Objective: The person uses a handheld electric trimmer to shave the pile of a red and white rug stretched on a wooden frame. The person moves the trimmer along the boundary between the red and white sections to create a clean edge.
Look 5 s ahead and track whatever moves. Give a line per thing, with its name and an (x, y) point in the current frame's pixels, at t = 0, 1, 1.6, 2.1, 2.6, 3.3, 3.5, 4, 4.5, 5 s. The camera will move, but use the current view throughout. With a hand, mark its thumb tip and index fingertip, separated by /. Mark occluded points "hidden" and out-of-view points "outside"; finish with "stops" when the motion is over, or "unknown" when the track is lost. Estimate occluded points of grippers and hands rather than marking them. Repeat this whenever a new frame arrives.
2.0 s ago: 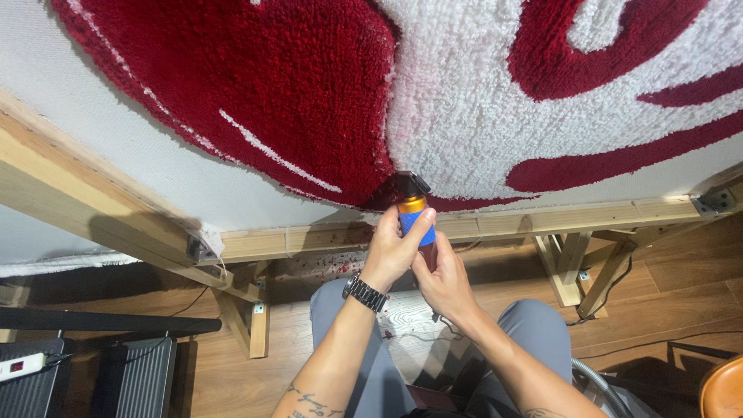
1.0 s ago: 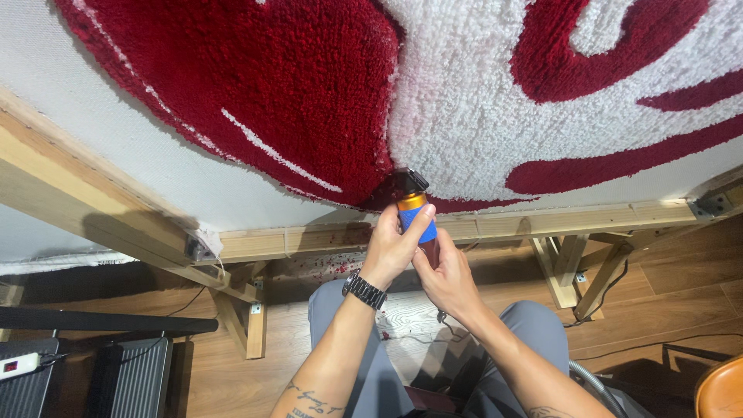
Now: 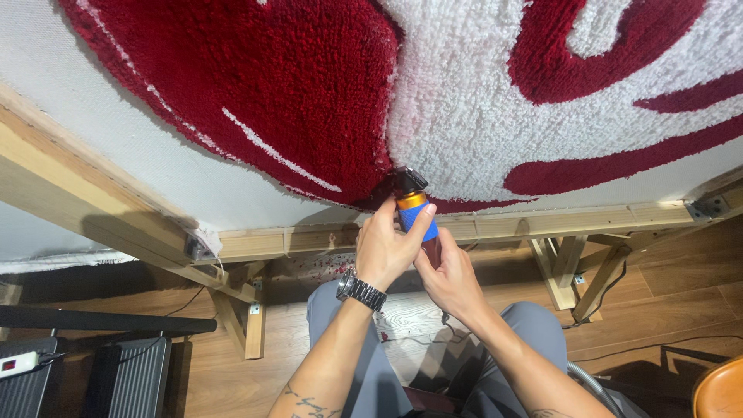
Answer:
electric trimmer with blue grip and gold collar: (418, 221) (420, 220) (418, 216) (420, 218) (430, 234) (454, 239) (460, 242) (452, 235) (440, 224) (435, 224)
left hand: (430, 209)/(405, 204) (431, 208)/(406, 203) (426, 202)/(406, 206) (429, 206)/(406, 202) (441, 219)/(413, 206) (474, 231)/(444, 222) (479, 231)/(445, 223) (462, 225)/(437, 218) (441, 216)/(422, 207) (440, 217)/(423, 209)
right hand: (418, 251)/(422, 248) (419, 250)/(424, 250) (418, 247)/(425, 251) (418, 248)/(427, 252) (494, 220)/(486, 192) (459, 253)/(454, 216) (457, 259)/(456, 215) (450, 242)/(444, 216) (441, 222)/(426, 218) (439, 220)/(423, 221)

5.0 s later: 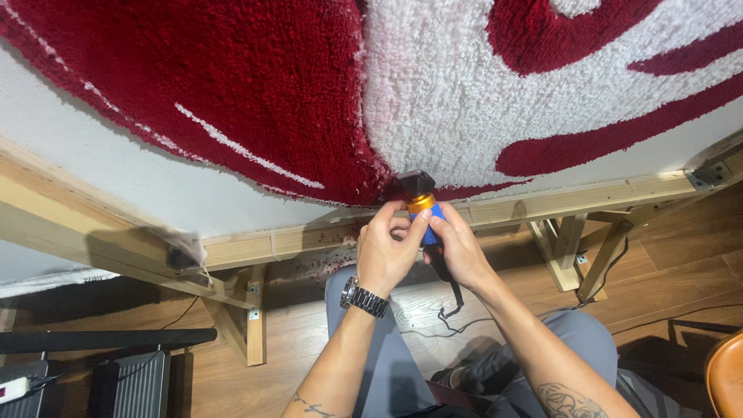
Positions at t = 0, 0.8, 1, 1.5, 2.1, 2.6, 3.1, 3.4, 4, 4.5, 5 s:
electric trimmer with blue grip and gold collar: (427, 222) (424, 220) (422, 219) (420, 217) (416, 214) (414, 210) (412, 205) (413, 203) (414, 217) (409, 214) (408, 213)
left hand: (431, 214)/(414, 206) (424, 208)/(402, 199) (425, 208)/(400, 198) (421, 205)/(395, 195) (413, 201)/(390, 189) (412, 200)/(388, 187) (412, 195)/(386, 181) (416, 194)/(388, 180) (409, 209)/(396, 196) (402, 206)/(392, 192) (403, 205)/(392, 191)
right hand: (432, 217)/(415, 218) (432, 213)/(416, 218) (429, 213)/(413, 220) (426, 210)/(412, 219) (425, 208)/(408, 215) (422, 204)/(405, 213) (421, 197)/(402, 206) (420, 195)/(400, 206) (423, 215)/(410, 209) (415, 212)/(403, 206) (412, 210)/(401, 200)

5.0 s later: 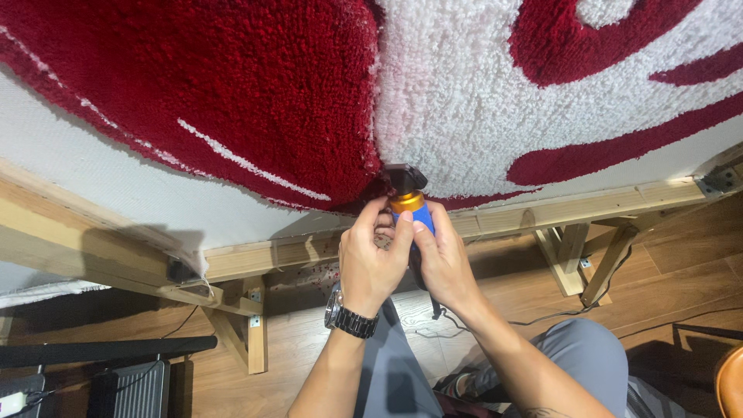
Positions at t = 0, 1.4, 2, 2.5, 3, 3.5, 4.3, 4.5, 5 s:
left hand: (409, 215)/(396, 199) (403, 213)/(394, 197) (405, 217)/(395, 200) (400, 214)/(390, 196) (397, 209)/(385, 192) (403, 220)/(394, 203) (394, 208)/(385, 190) (392, 207)/(381, 188) (410, 223)/(418, 207)

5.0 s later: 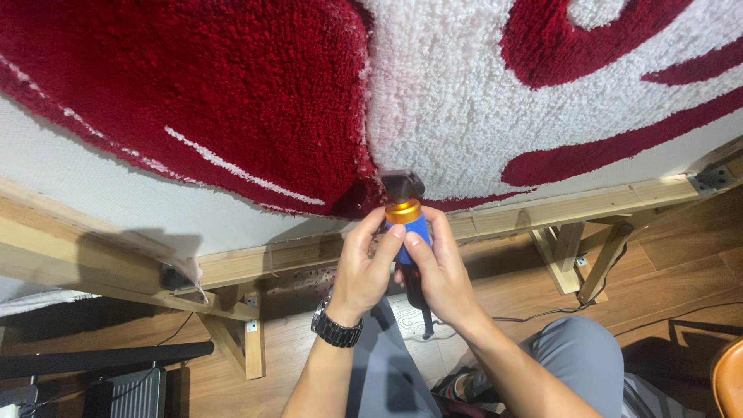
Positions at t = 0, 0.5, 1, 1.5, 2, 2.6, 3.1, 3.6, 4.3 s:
electric trimmer with blue grip and gold collar: (411, 233) (404, 233) (399, 228) (396, 224) (395, 221) (400, 223) (401, 233) stops
left hand: (405, 228)/(412, 212) (388, 223)/(397, 210) (383, 221)/(392, 219) (382, 215)/(390, 209) (380, 212)/(387, 203) (389, 214)/(391, 192) (391, 225)/(394, 211) (386, 217)/(388, 209) (390, 221)/(388, 204)
right hand: (411, 233)/(402, 213) (398, 236)/(405, 212) (394, 232)/(400, 209) (392, 227)/(396, 205) (391, 225)/(394, 201) (397, 229)/(402, 200) (399, 237)/(401, 214) (397, 229)/(397, 210) (400, 230)/(398, 210)

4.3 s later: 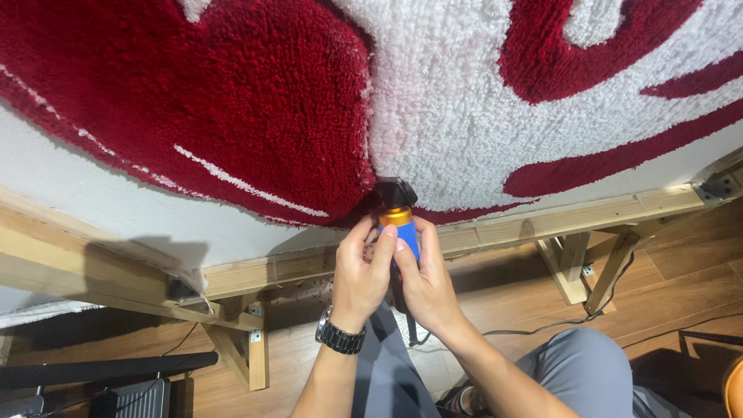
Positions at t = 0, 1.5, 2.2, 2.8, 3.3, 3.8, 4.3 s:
electric trimmer with blue grip and gold collar: (403, 238) (406, 233) (406, 232) (403, 229) (403, 231) (421, 252) (428, 234)
left hand: (391, 230)/(389, 214) (393, 224)/(394, 209) (393, 224)/(394, 208) (386, 222)/(385, 206) (388, 220)/(391, 200) (419, 253)/(405, 228) (415, 230)/(411, 222)
right hand: (400, 239)/(399, 219) (405, 233)/(402, 217) (405, 233)/(403, 216) (402, 232)/(399, 216) (401, 234)/(400, 213) (399, 263)/(402, 228) (412, 247)/(404, 212)

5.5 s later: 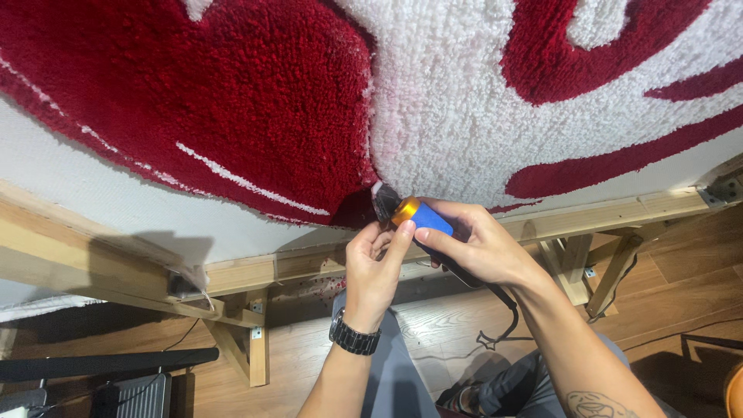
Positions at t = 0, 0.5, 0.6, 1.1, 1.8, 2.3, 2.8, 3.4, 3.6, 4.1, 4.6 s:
electric trimmer with blue grip and gold collar: (428, 222) (428, 219) (427, 219) (427, 220) (427, 217) (426, 215) (426, 215) (444, 243) (448, 242) (450, 227) (448, 223)
left hand: (416, 222)/(412, 219) (415, 218)/(410, 217) (414, 218)/(410, 216) (416, 221)/(409, 217) (415, 218)/(408, 213) (413, 216)/(406, 211) (416, 217)/(407, 211) (432, 246)/(425, 230) (435, 243)/(429, 231) (443, 230)/(433, 229) (438, 226)/(429, 223)
right hand: (419, 234)/(404, 202) (419, 229)/(404, 198) (417, 228)/(403, 196) (416, 231)/(401, 197) (416, 229)/(400, 195) (415, 229)/(399, 195) (418, 226)/(398, 193) (436, 256)/(424, 219) (435, 259)/(424, 224) (439, 235)/(424, 206) (434, 234)/(422, 206)

